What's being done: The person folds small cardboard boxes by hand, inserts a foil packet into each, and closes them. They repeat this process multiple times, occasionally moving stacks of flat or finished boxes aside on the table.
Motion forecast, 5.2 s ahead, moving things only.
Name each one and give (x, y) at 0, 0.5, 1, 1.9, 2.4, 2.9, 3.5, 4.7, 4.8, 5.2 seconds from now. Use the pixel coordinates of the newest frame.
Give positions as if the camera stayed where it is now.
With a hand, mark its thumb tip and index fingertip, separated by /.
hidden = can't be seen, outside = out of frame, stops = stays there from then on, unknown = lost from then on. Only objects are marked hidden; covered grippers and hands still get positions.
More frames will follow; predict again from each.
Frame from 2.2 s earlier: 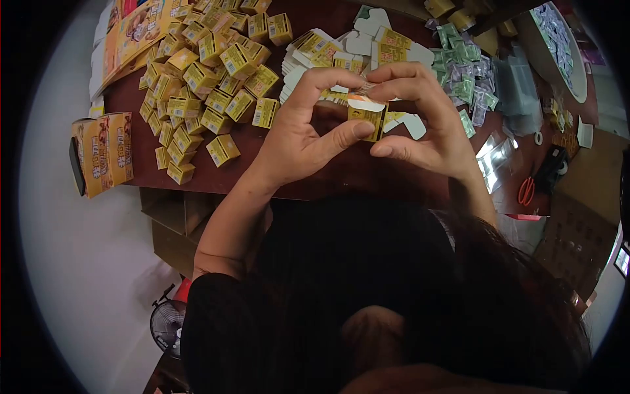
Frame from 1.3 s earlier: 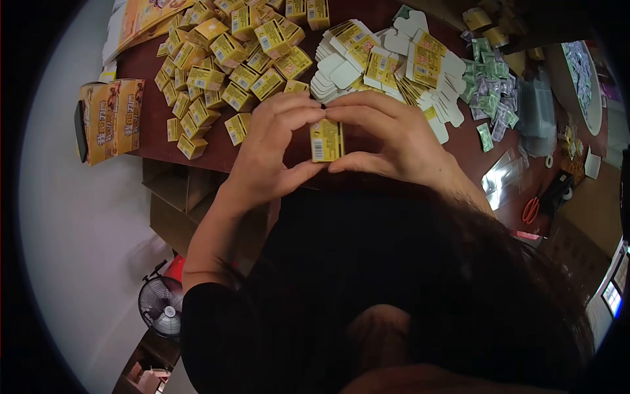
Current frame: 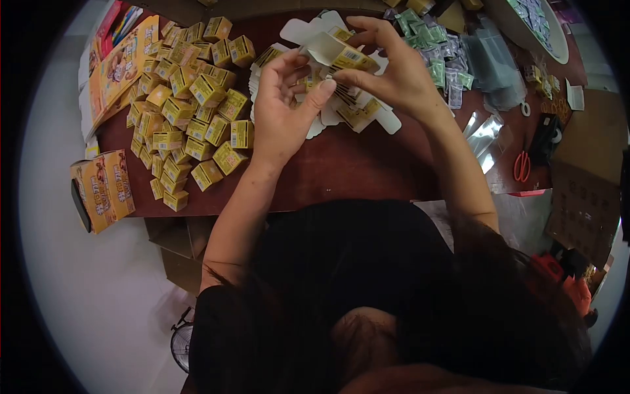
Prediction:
small yellow cardboard box: (342, 55) (362, 92) (351, 103) (351, 98) (322, 91) (341, 73) (348, 73) (350, 95) (345, 97) (308, 137)
left hand: (328, 82)/(301, 54) (360, 118)/(354, 80) (351, 101)/(343, 75) (346, 98)/(330, 68) (328, 105)/(322, 65) (345, 93)/(326, 59) (352, 104)/(320, 51) (349, 110)/(324, 59) (344, 111)/(324, 64) (308, 165)/(288, 118)
right hand: (343, 76)/(350, 20) (363, 128)/(355, 58) (364, 112)/(354, 71) (363, 99)/(358, 83) (398, 53)/(409, 37) (366, 53)/(375, 42) (360, 76)/(372, 31) (350, 78)/(350, 63) (351, 87)/(348, 69) (319, 158)/(297, 113)

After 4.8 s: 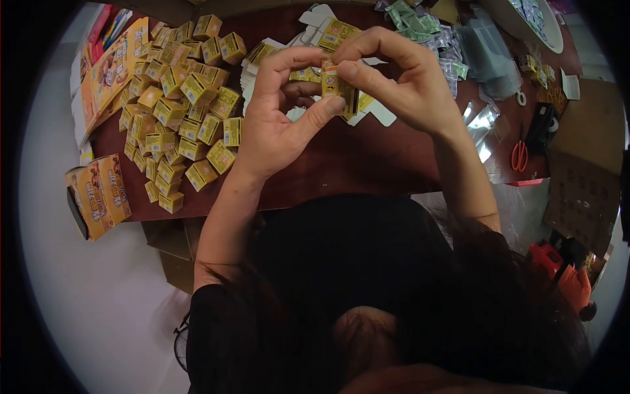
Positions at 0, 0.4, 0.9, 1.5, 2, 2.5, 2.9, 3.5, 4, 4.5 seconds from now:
small yellow cardboard box: (339, 89) (299, 132) (208, 158) (213, 155) stops
small yellow cardboard box: hidden (308, 43) (326, 47) (326, 53) (360, 79) (369, 72) (376, 85) (378, 91) (372, 96) (352, 80)
left hand: (338, 103)/(316, 56) (303, 160)/(280, 113) (213, 180)/(191, 152) (339, 84)/(318, 34) (333, 80)/(341, 63) (370, 90)/(338, 49) (364, 107)/(349, 63) (353, 96)/(337, 59) (354, 98)/(338, 62) (328, 91)/(318, 51)
right hand: (344, 78)/(340, 60) (313, 153)/(290, 107) (329, 70)/(332, 23) (347, 90)/(335, 55) (341, 97)/(354, 56) (348, 97)/(375, 38) (360, 121)/(368, 55) (372, 114)/(376, 75) (373, 92)/(371, 77) (407, 57)/(413, 27)

